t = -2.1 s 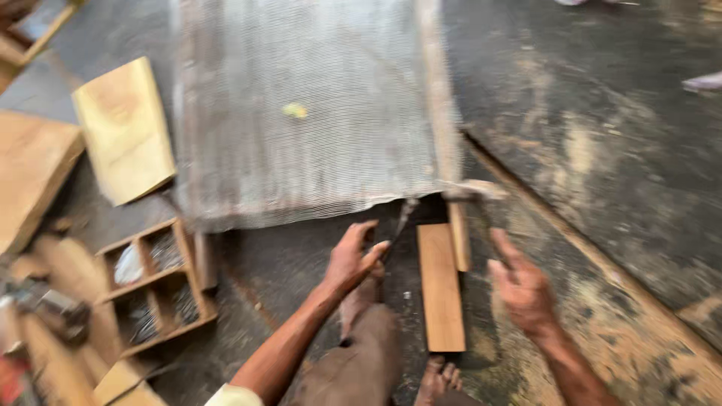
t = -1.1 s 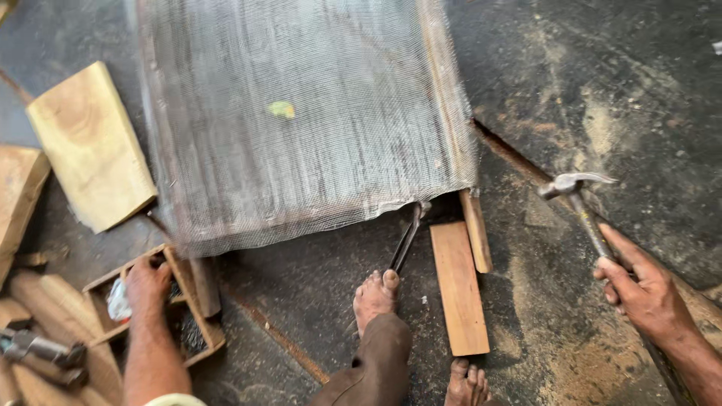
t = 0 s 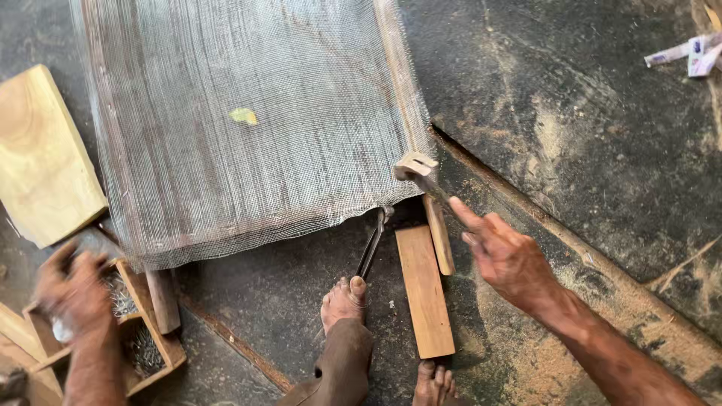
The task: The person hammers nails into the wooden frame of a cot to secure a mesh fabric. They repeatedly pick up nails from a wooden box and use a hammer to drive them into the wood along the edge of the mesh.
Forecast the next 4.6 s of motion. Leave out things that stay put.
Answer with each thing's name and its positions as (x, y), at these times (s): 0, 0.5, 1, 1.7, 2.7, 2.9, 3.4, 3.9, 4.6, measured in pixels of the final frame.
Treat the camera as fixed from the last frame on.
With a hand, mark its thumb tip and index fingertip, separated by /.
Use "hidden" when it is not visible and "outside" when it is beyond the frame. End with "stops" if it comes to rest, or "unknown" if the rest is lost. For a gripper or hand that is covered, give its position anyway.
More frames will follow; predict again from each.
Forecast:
long-handled claw hammer: (457, 212) (474, 201) (453, 190) (458, 198) (455, 181) (473, 171) (401, 184) (407, 207) (410, 171)
left hand: (84, 252)/(72, 239) (379, 185)/(378, 181) (384, 190)/(379, 188) (385, 195)/(381, 189) (371, 193)/(372, 187) (238, 181)/(244, 176) (325, 214)/(304, 186) (352, 243)/(329, 202) (356, 248)/(333, 207)
right hand: (473, 239)/(459, 201) (478, 220)/(471, 178) (460, 202)/(446, 175) (459, 207)/(436, 181) (465, 212)/(450, 176) (491, 198)/(482, 161) (433, 214)/(409, 184) (432, 215)/(413, 186) (428, 190)/(400, 165)

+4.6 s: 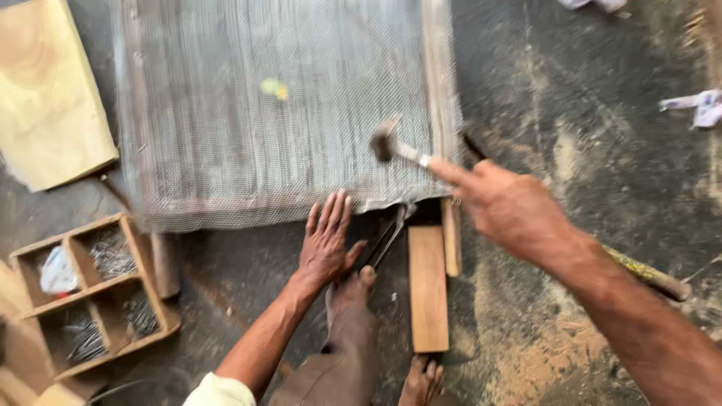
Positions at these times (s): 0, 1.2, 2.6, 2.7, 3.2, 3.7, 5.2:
long-handled claw hammer: (457, 178) (533, 318) hidden hidden hidden (512, 334) (512, 334)
metal pincers: (387, 237) (402, 237) (420, 239) (418, 239) (422, 246) (425, 247) (401, 256)
rectangular wooden block: (429, 289) (429, 289) (429, 289) (429, 289) (429, 289) (429, 289) outside
left hand: (360, 249)/(344, 205) (407, 255)/(391, 236) (410, 244)/(414, 243) (416, 243)/(421, 244) (416, 239)/(425, 240) (413, 232)/(427, 242) (420, 228)/(418, 219)
right hand: (458, 199)/(433, 171) (528, 321)/(532, 318) (421, 265)/(421, 274) (416, 259)/(414, 270) (409, 258)/(425, 243) (417, 276)/(423, 274) (486, 384)/(515, 354)

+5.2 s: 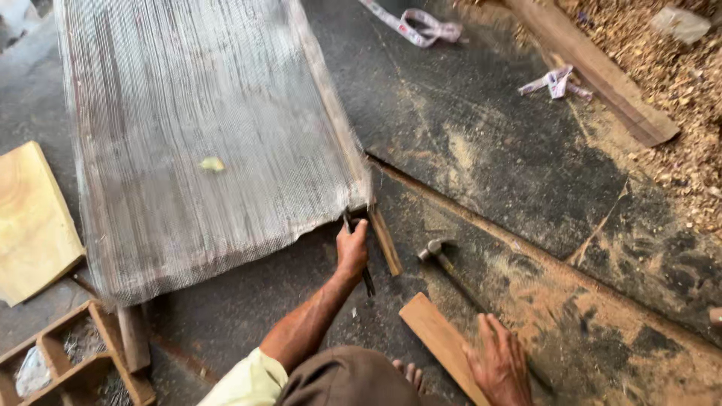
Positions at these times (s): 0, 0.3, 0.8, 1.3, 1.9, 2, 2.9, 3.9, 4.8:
long-handled claw hammer: (476, 304) (476, 304) (476, 304) (476, 304) (476, 304) (476, 304) (467, 273) (406, 213) (398, 235)
metal pincers: (358, 250) (358, 238) (368, 236) (366, 232) (366, 237) (368, 241) (366, 236) (361, 229) (362, 236)
rectangular wooden block: (449, 350) (443, 318) stops
left hand: (365, 219)/(364, 215) (367, 215)/(364, 221) (363, 211)/(368, 215) (368, 218)/(369, 225) (369, 208)/(365, 216) (369, 208)/(362, 212) (368, 208)/(363, 210) (364, 205)/(360, 200) (366, 215)/(361, 207)
right hand: (467, 351)/(484, 312) (461, 306)/(478, 276) (369, 262)/(381, 266) (372, 272)/(385, 276) (374, 277)/(384, 276) (380, 278)/(389, 271) (459, 276)/(461, 267) (411, 232)/(402, 202) (411, 249)/(395, 223)

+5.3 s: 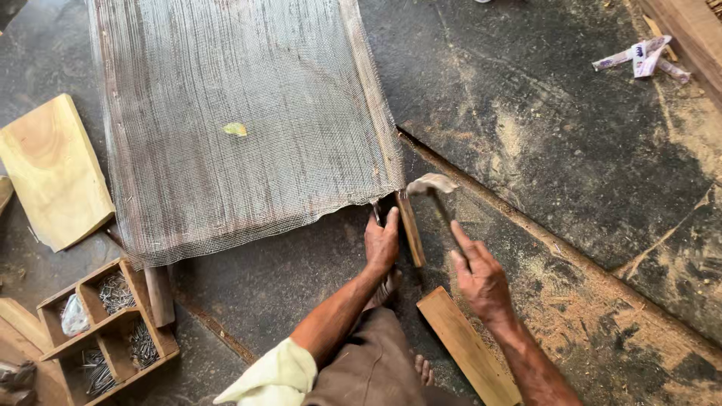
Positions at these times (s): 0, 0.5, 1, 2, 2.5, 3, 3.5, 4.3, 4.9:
long-handled claw hammer: (457, 242) (512, 226) (567, 210) (461, 222) (431, 213) (454, 225) (451, 232) (456, 229) (449, 223)
small metal nail: hidden hidden hidden hidden hidden hidden (317, 261) (292, 252) (328, 228)
left hand: (394, 211)/(386, 205) (131, 280)/(127, 286) (137, 264)/(117, 257) (301, 272)/(298, 268) (286, 285)/(284, 277) (276, 267)/(276, 267) (283, 266)/(278, 259) (297, 260)/(290, 252) (327, 236)/(325, 236)

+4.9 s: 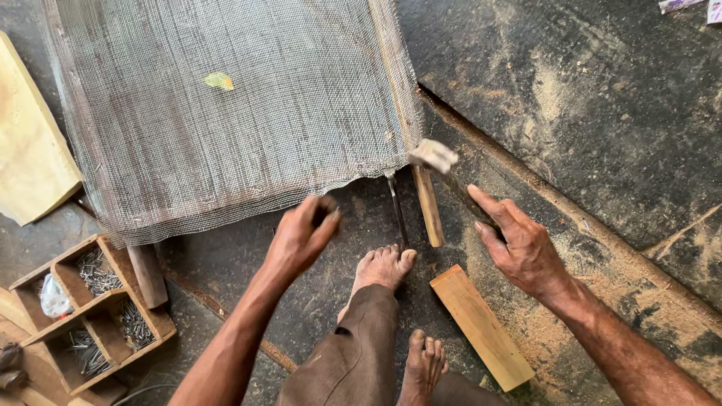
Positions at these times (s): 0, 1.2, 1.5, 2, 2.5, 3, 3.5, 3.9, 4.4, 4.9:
long-handled claw hammer: (479, 212) (438, 188) (436, 191) (444, 191) (433, 205) (436, 213) (484, 200) (502, 208) (499, 207) (493, 201)
small metal nail: (332, 206) (379, 158) (379, 156) hidden hidden hidden hidden hidden hidden hidden
small metal nail: hidden hidden hidden hidden hidden hidden hidden hidden (309, 242) (382, 173)
left hand: (332, 217)/(329, 215) (381, 162)/(377, 156) (381, 163)/(376, 156) (362, 155)/(363, 140) (356, 197)/(348, 183) (319, 251)/(307, 232) (310, 247)/(311, 237) (315, 239)/(306, 233) (314, 247)/(308, 244) (370, 183)/(367, 181)
right hand: (478, 229)/(473, 191) (447, 213)/(435, 178) (446, 214)/(432, 178) (446, 214)/(435, 177) (452, 219)/(431, 190) (450, 222)/(436, 193) (474, 212)/(477, 171) (495, 228)/(495, 187) (491, 229)/(490, 187) (485, 227)/(486, 184)

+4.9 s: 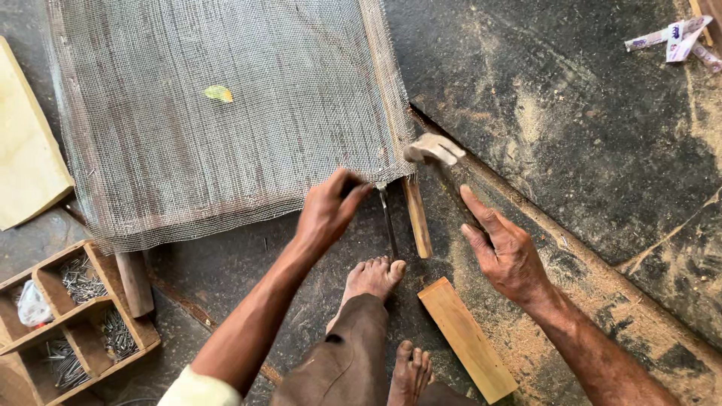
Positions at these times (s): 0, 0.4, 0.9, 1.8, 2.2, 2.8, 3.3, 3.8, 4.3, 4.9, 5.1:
long-handled claw hammer: (472, 209) (423, 202) (475, 195) (445, 210) (438, 207) (456, 193) (454, 214) (462, 197) (440, 210) (505, 270) (503, 293)
small metal nail: (370, 184) (342, 151) (389, 167) (383, 163) (381, 161) (375, 155) hidden hidden hidden hidden hidden
left hand: (358, 192)/(355, 191) (340, 142)/(337, 143) (387, 169)/(387, 164) (387, 169)/(383, 166) (388, 170)/(382, 164) (373, 161)/(372, 146) (368, 179)/(369, 157) (365, 187)/(369, 158) (365, 180)/(371, 155) (374, 240)/(371, 223) (381, 232)/(377, 217)
right hand: (465, 233)/(465, 192) (432, 217)/(423, 182) (468, 216)/(468, 175) (448, 230)/(440, 194) (445, 226)/(438, 189) (460, 218)/(456, 185) (448, 222)/(446, 189) (456, 214)/(447, 185) (444, 223)/(439, 189) (500, 272)/(503, 267) (464, 268)/(472, 246)

